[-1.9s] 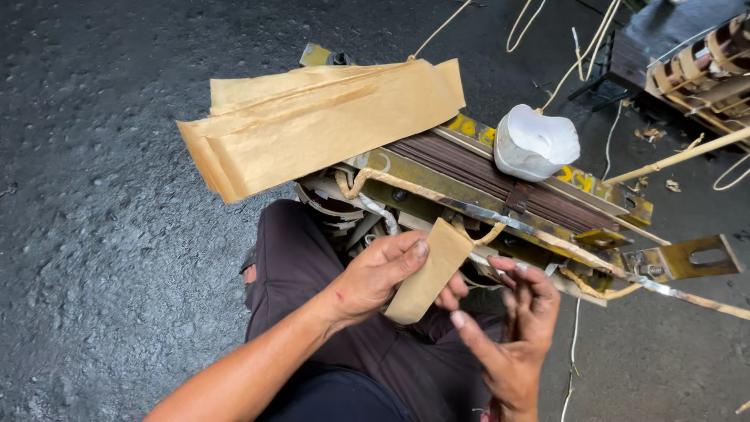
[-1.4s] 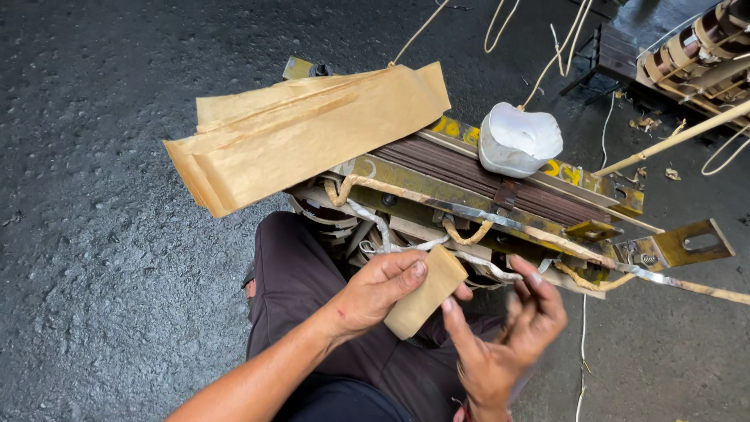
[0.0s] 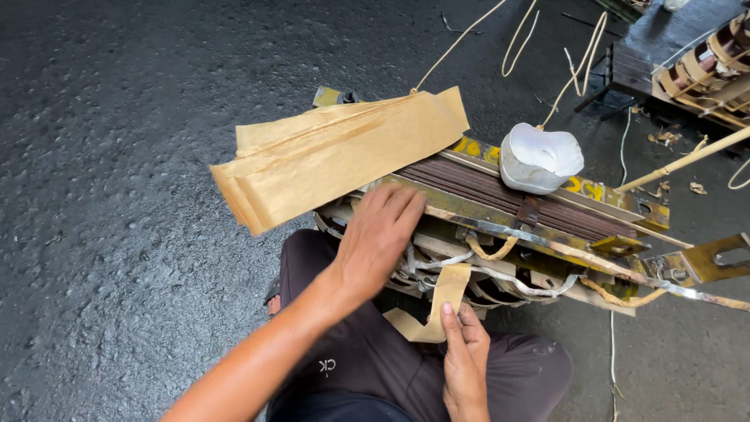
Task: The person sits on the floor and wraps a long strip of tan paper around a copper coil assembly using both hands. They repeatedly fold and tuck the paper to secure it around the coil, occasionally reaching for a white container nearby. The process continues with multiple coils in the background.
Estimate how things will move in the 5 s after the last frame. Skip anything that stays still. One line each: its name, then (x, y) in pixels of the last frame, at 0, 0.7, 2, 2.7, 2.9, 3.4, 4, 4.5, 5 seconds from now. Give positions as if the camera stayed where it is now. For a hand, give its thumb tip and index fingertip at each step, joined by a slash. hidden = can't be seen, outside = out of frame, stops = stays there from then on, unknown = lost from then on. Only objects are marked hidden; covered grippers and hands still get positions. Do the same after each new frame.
long tan paper strip: (441, 307) (435, 259) (423, 244) (448, 289) (447, 300) (459, 311) (423, 242) (456, 260) (460, 281)
left hand: (404, 230)/(420, 199) (424, 175)/(428, 166) (431, 202)/(434, 199) (399, 213)/(421, 221) (417, 215)/(422, 225) (432, 223)/(451, 207) (444, 207)/(424, 224) (433, 200)/(433, 212) (443, 214)/(432, 223)
right hand: (448, 310)/(437, 304) (435, 237)/(427, 234) (467, 225)/(481, 208) (427, 319)/(447, 276) (431, 252)/(427, 248) (478, 240)/(454, 239) (434, 236)/(448, 210) (443, 302)/(466, 282) (449, 263)/(443, 257)

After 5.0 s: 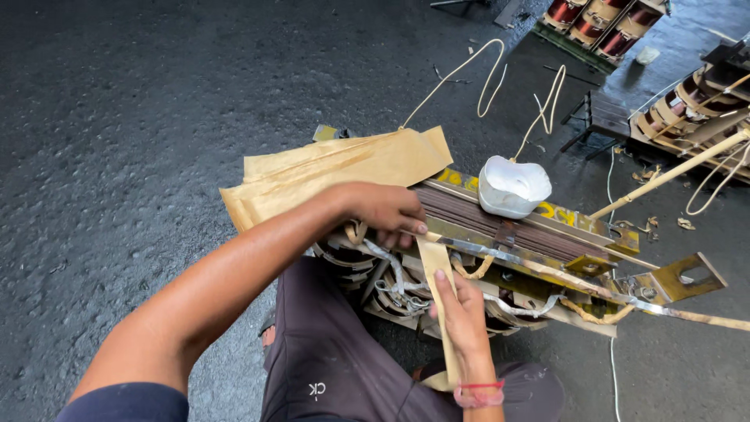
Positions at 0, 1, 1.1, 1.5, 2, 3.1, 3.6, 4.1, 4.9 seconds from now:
long tan paper strip: (443, 293) (421, 252) (419, 251) (440, 273) (438, 296) (432, 275) stops
left hand: (424, 230)/(415, 239) (430, 227)/(422, 240) (429, 229)/(416, 245) (430, 209)/(425, 208) (436, 236)/(428, 230) stops
right hand: (432, 276)/(428, 272) (446, 271)/(458, 259) (449, 264)/(461, 255) (435, 298)/(458, 295) (524, 222)/(534, 218) (492, 219)/(506, 195) (497, 218)/(516, 197) (453, 240)/(463, 236) (431, 270)/(456, 252)

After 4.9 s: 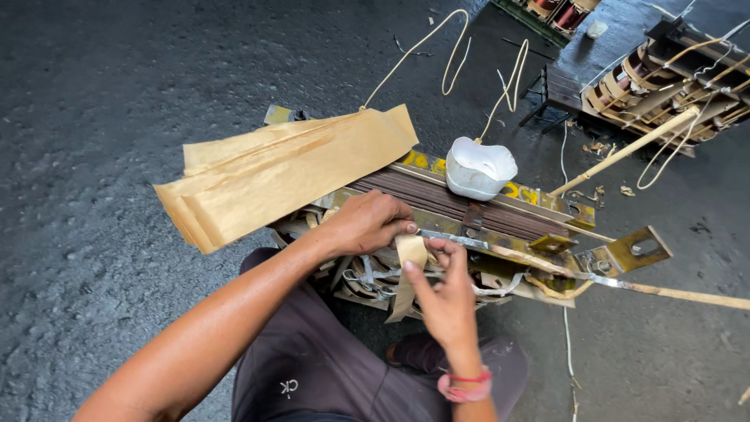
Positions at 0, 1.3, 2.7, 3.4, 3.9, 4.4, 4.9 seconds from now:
long tan paper strip: (409, 267) (480, 217) (474, 209) (537, 254) (508, 210) (448, 200) (455, 249)
left hand: (415, 229)/(404, 228) (431, 230)/(399, 240) (450, 229)/(447, 233) (450, 231)/(428, 231) (457, 232)/(454, 225) (461, 246)/(440, 257) (439, 263)/(451, 252)
right hand: (410, 265)/(435, 246) (429, 262)/(458, 252) (440, 261)/(503, 241) (578, 262)/(571, 250) (430, 267)/(478, 222) (442, 260)/(486, 262) (445, 273)/(484, 272)

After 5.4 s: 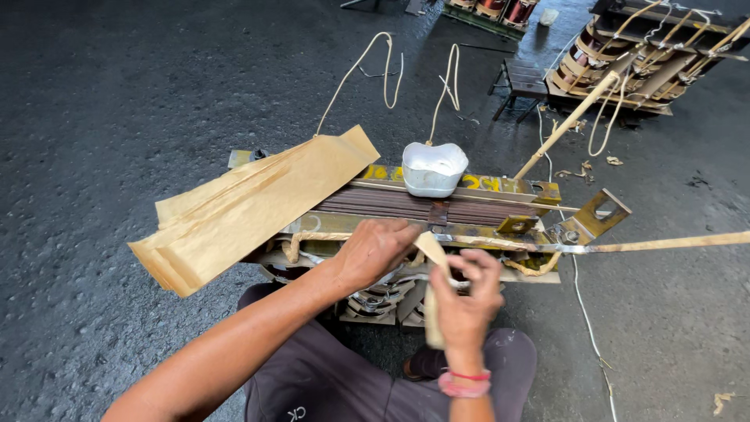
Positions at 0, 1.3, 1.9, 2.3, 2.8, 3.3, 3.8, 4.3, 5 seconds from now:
long tan paper strip: (434, 260) (451, 252) (452, 205) (457, 226) (442, 245) (458, 208) (425, 182) (425, 229) (401, 266)
left hand: (413, 246)/(419, 229) (419, 236)/(422, 227) (415, 236)/(430, 228) (421, 231)/(424, 242) (422, 233)/(429, 220) (431, 226)/(416, 230) (411, 243)/(429, 220) (406, 230)/(421, 222) (419, 228)/(405, 238)
right hand: (437, 262)/(467, 248) (440, 248)/(469, 243) (462, 252)/(475, 264) (460, 254)/(477, 258) (437, 257)/(457, 256) (515, 237)/(528, 250) (431, 229)/(452, 222) (432, 228)/(450, 228) (405, 261)/(424, 264)

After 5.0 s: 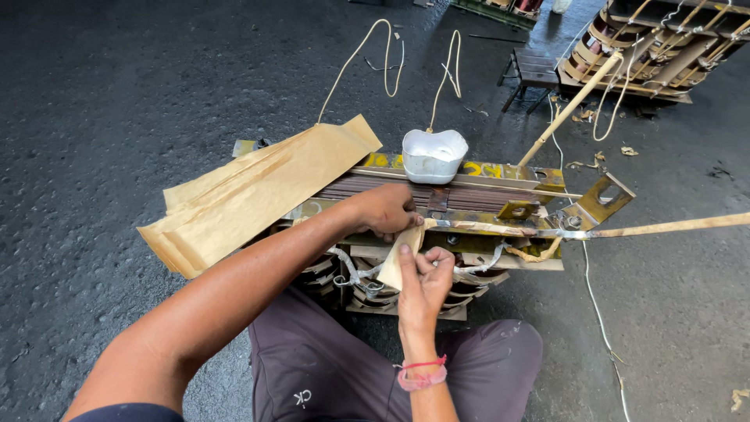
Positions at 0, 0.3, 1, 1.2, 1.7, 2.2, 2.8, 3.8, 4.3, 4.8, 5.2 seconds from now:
long tan paper strip: (401, 257) (446, 237) (432, 211) (433, 215) (427, 218) (430, 240) (435, 240) stops
left hand: (419, 220)/(405, 229) (414, 227)/(419, 217) (424, 218)/(412, 228) (425, 218)/(408, 233) (423, 214)/(404, 228) (431, 214)/(413, 218) (430, 224)/(420, 223) (424, 220)/(417, 221) (428, 222)/(422, 224) (435, 229)/(428, 233) (431, 227)/(426, 230)
right hand: (405, 251)/(424, 256) (453, 219)/(467, 230) (446, 242)/(467, 221) (441, 241)/(457, 212) (440, 247)/(464, 228) (427, 245)/(433, 237) (442, 247)/(433, 257) (412, 182)/(416, 161) (422, 189)/(422, 168) (437, 197)/(454, 168) (445, 267)/(452, 261)

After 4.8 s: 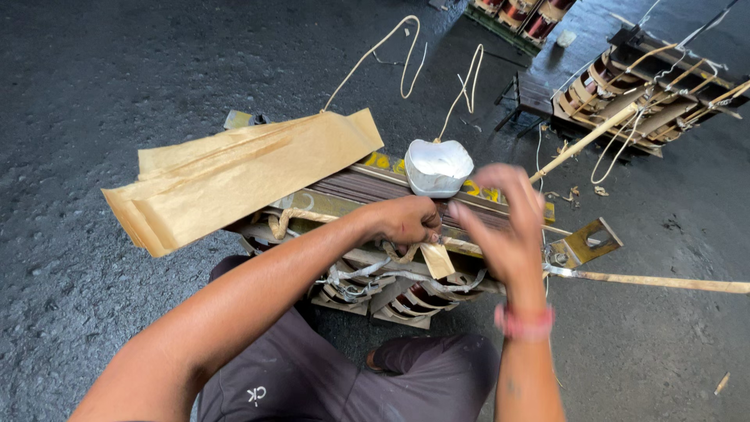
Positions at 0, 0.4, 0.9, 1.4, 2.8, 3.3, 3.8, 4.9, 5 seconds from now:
long tan paper strip: (437, 259) (435, 260) (435, 258) (434, 261) (436, 249) (448, 246) (441, 246) (449, 275) (446, 315)
left hand: (438, 244)/(429, 246) (433, 240)/(427, 242) (435, 241)/(430, 245) (439, 241)/(435, 241) (441, 237)/(420, 237) (427, 253)/(430, 243) (440, 229)/(432, 228) (450, 240)/(436, 241) (450, 239)/(440, 238)
right hand: (452, 216)/(476, 191) (444, 287)/(454, 283) (442, 285)/(448, 277) (447, 278)/(445, 266) (455, 266)/(454, 260) (452, 255)/(435, 259) (445, 237)/(463, 242) (452, 281)/(448, 290) (449, 329)/(444, 331)

